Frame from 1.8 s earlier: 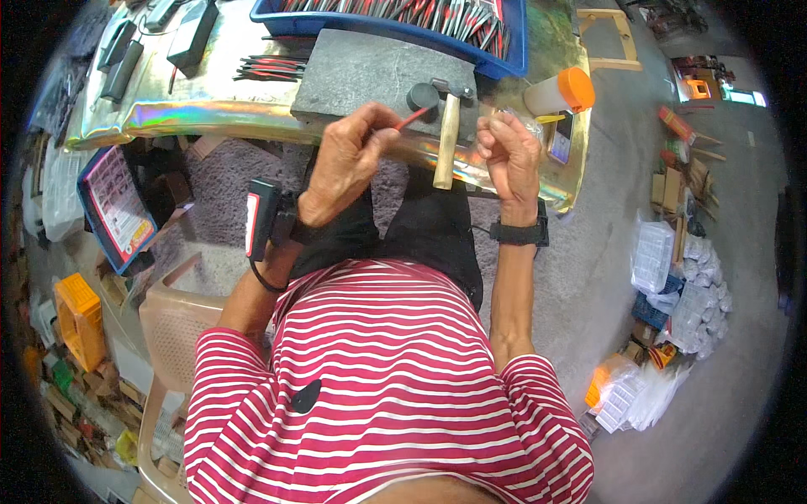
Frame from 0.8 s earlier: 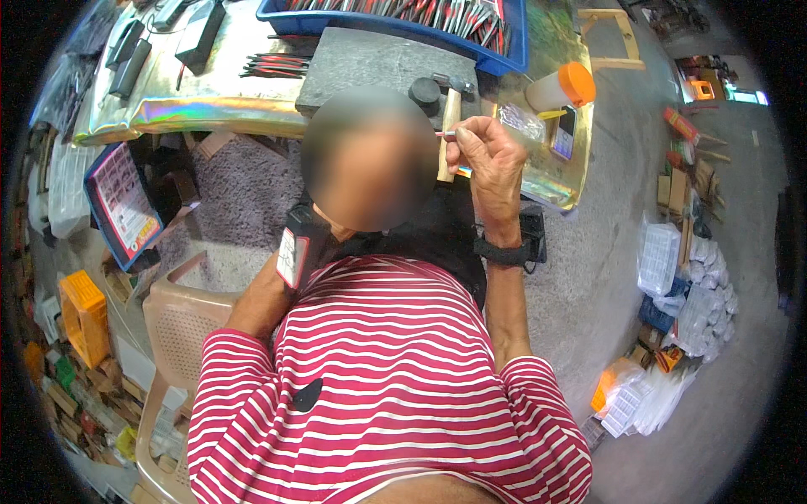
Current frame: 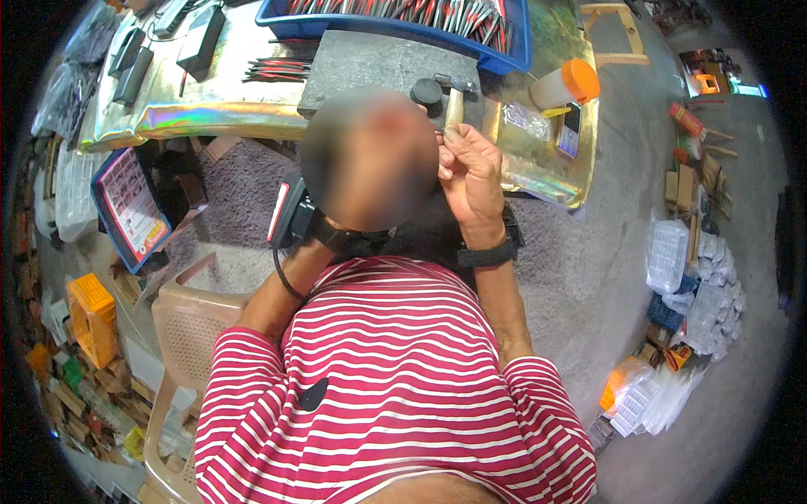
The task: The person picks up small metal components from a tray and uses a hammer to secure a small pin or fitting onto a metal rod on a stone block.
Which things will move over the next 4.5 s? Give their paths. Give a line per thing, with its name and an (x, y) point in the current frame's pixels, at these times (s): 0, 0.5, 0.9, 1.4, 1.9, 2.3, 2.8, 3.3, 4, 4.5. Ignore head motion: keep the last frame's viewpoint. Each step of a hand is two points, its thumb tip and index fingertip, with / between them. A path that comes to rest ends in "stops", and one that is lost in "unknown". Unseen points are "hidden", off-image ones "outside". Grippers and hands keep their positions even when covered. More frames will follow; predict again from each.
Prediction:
wooden-handled hammer: (454, 116) (454, 116) (454, 116) (454, 116) (454, 116) (454, 116) (456, 124) (521, 98) (634, 102) (489, 110)
red and grey metal rod: (402, 110) (379, 97) (399, 79) (413, 67) (409, 65) (409, 64) (443, 76) (450, 78) stops
left hand: (421, 129)/(421, 118) (410, 107)/(414, 105) (418, 91)/(420, 91) (427, 83)/(428, 82) (424, 81)/(425, 81) (423, 81)/(425, 81) (430, 89)/(437, 84) (434, 92)/(437, 84) (437, 93)/(442, 85) (434, 100)/(440, 84)
right hand: (456, 131)/(449, 133) (439, 122)/(433, 126) (437, 113)/(427, 102) (485, 137)/(478, 126) (477, 149)/(470, 140) (463, 142)/(453, 151) (451, 136)/(435, 140) (526, 127)/(520, 132) (577, 141)/(581, 131) (493, 128)/(480, 143)

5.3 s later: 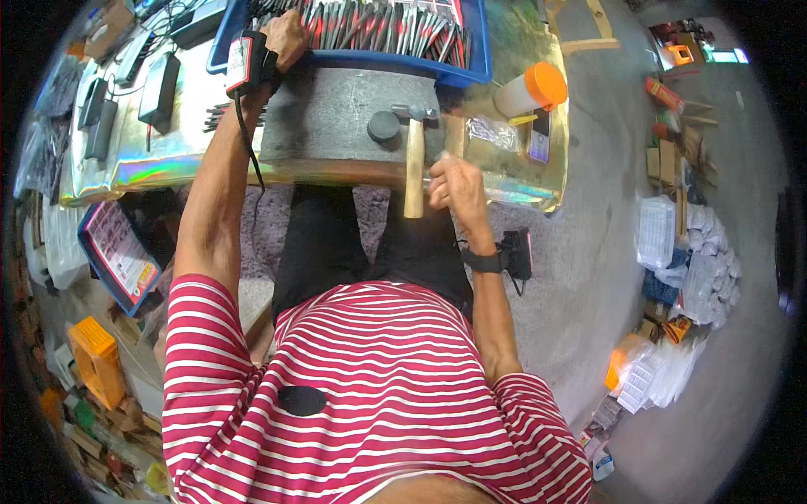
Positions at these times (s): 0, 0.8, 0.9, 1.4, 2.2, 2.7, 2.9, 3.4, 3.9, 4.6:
red and grey metal rod: hidden hidden hidden hidden hidden (228, 136) (231, 144) (273, 125) (354, 147) (359, 155)
left hand: (310, 26)/(297, 24) (229, 64)/(228, 54) (206, 99)/(208, 89) (230, 125)/(231, 113) (244, 127)/(236, 129) (236, 139)/(221, 132) (234, 141)/(209, 135) (279, 136)/(284, 108) (351, 142)/(360, 135) (367, 148)/(386, 148)
right hand: (445, 156)/(437, 172) (477, 133)/(476, 137) (483, 135)/(483, 139) (483, 130)/(492, 141) (479, 136)/(482, 140) (481, 141)/(485, 139) (484, 141)/(488, 138) (476, 136)/(474, 133) (426, 162)/(421, 158) (415, 166)/(417, 158)

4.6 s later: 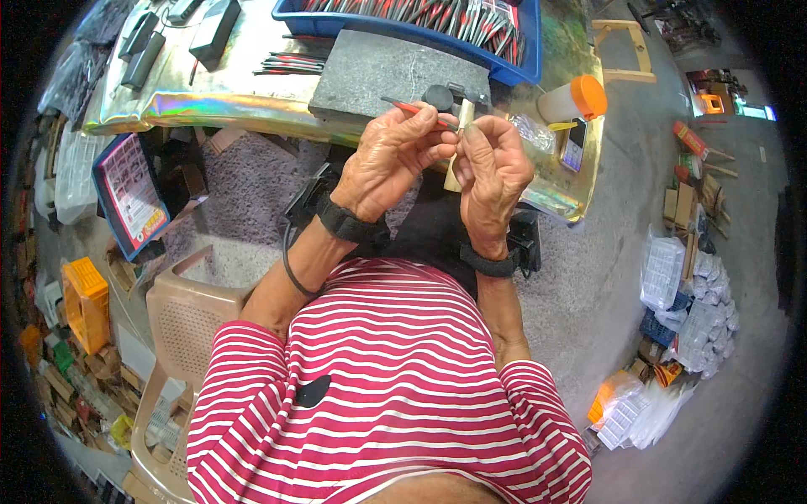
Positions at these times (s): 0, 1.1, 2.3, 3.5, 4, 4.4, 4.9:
wooden-handled hammer: (465, 122) (465, 122) (465, 122) (465, 122) (463, 134) (470, 130) (536, 108)
red and grey metal rod: (417, 112) (394, 102) (424, 71) (434, 75) (439, 80) (455, 88) (461, 86)
left hand: (427, 107)/(443, 113) (431, 112)/(433, 109) (441, 87)/(437, 86) (439, 90)/(440, 88) (438, 95)/(443, 88) (447, 99)/(446, 95) (445, 97)/(450, 92)
right hand: (470, 131)/(472, 126) (457, 127)/(458, 131) (476, 141)/(469, 125) (495, 163)/(490, 155) (455, 152)/(450, 162) (462, 147)/(453, 145) (534, 144)/(538, 139)

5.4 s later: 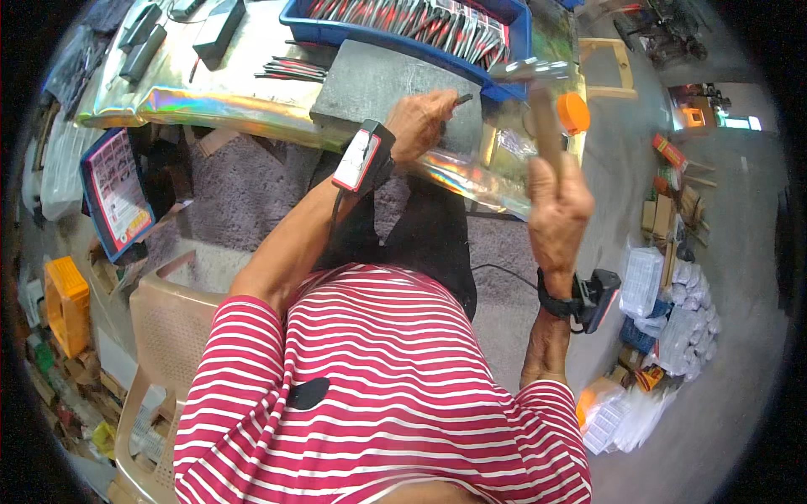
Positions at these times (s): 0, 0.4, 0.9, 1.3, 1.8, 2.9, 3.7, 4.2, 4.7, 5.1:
wooden-handled hammer: (545, 126) (521, 127) (475, 145) (463, 148) (461, 158) stops
red and grey metal rod: (458, 101) (464, 95) (448, 84) outside hidden hidden hidden hidden hidden hidden
left hand: (442, 112)/(449, 103) (447, 109)/(456, 96) (440, 104)/(442, 96) (404, 14)/(407, 3) (393, 18)/(382, 11) (277, 75)/(279, 69) (296, 79)/(287, 75) (298, 83)/(283, 79) (290, 93)/(286, 91) (292, 95)/(274, 90)
right hand: (534, 159)/(540, 158) (518, 165)/(526, 170) (473, 158)/(460, 170) (459, 158)/(441, 171) (500, 157)/(494, 163) (500, 149)/(504, 153) (501, 151)/(500, 154) (507, 153)/(505, 150) stops

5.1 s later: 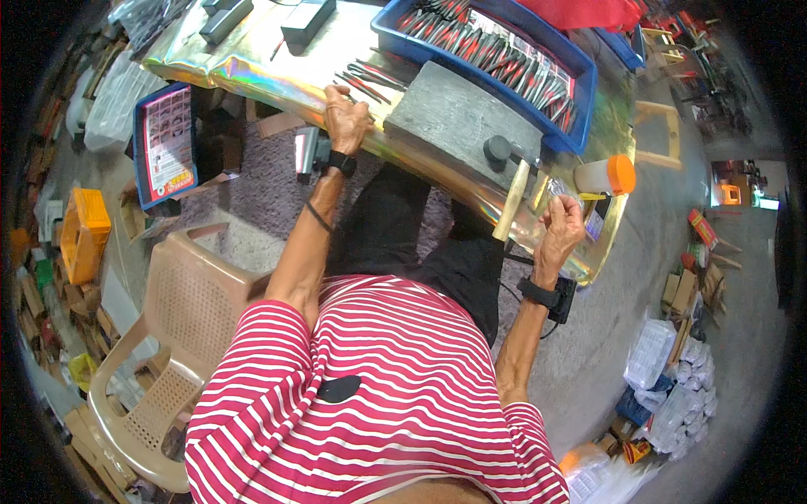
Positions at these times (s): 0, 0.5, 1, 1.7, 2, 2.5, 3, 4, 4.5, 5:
wooden-handled hammer: (514, 194) (514, 194) (514, 194) (514, 194) (514, 194) (514, 194) (514, 194) (516, 191) (568, 182) (570, 188)
red and grey metal rod: (349, 98) (424, 116) (480, 156) (471, 140) (463, 136) (491, 125) (495, 122) (508, 134) (516, 141) (521, 149)
left hand: (366, 101)/(349, 91) (431, 115)/(431, 110) (479, 149)/(487, 152) (488, 153)/(486, 145) (489, 154)/(493, 157) (503, 144)/(504, 143) (505, 140)/(504, 138) (502, 146)/(506, 139) (501, 150)/(506, 145) (503, 156)/(514, 145)
right hand: (556, 196)/(555, 197) (518, 175)/(515, 175) (516, 182)/(514, 180) (512, 181)/(509, 181) (500, 179)/(497, 179) (508, 172)/(502, 159) (539, 218)/(536, 210) (509, 203)/(495, 204) (557, 202)/(549, 204) (566, 217)/(574, 209)

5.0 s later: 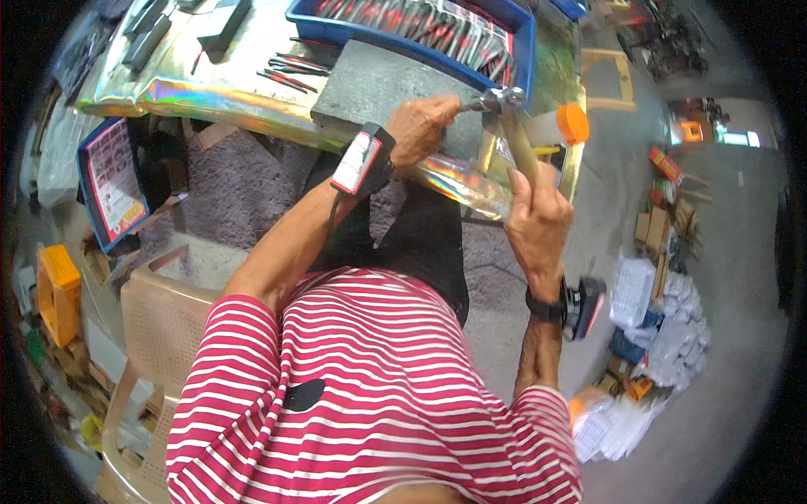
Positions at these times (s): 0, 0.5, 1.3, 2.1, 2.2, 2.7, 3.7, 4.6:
wooden-handled hammer: (518, 142) (522, 133) (491, 169) (468, 139) (470, 139) (471, 144) (465, 141) (458, 158)
red and grey metal rod: (462, 108) (464, 99) (403, 91) (385, 105) (386, 103) (376, 41) hidden hidden
left hand: (444, 119)/(454, 106) (445, 115)/(452, 108) (417, 114)/(411, 121) (382, 107)/(398, 113) (379, 103)/(397, 109) (372, 50)/(388, 62) outside (302, 83)/(294, 76)
right hand: (520, 173)/(526, 163) (522, 163)/(531, 164) (486, 186)/(475, 196) (466, 179)/(456, 194) (466, 180)/(456, 195) (468, 182)/(456, 194) (462, 176)/(444, 183) (494, 170)/(480, 177)

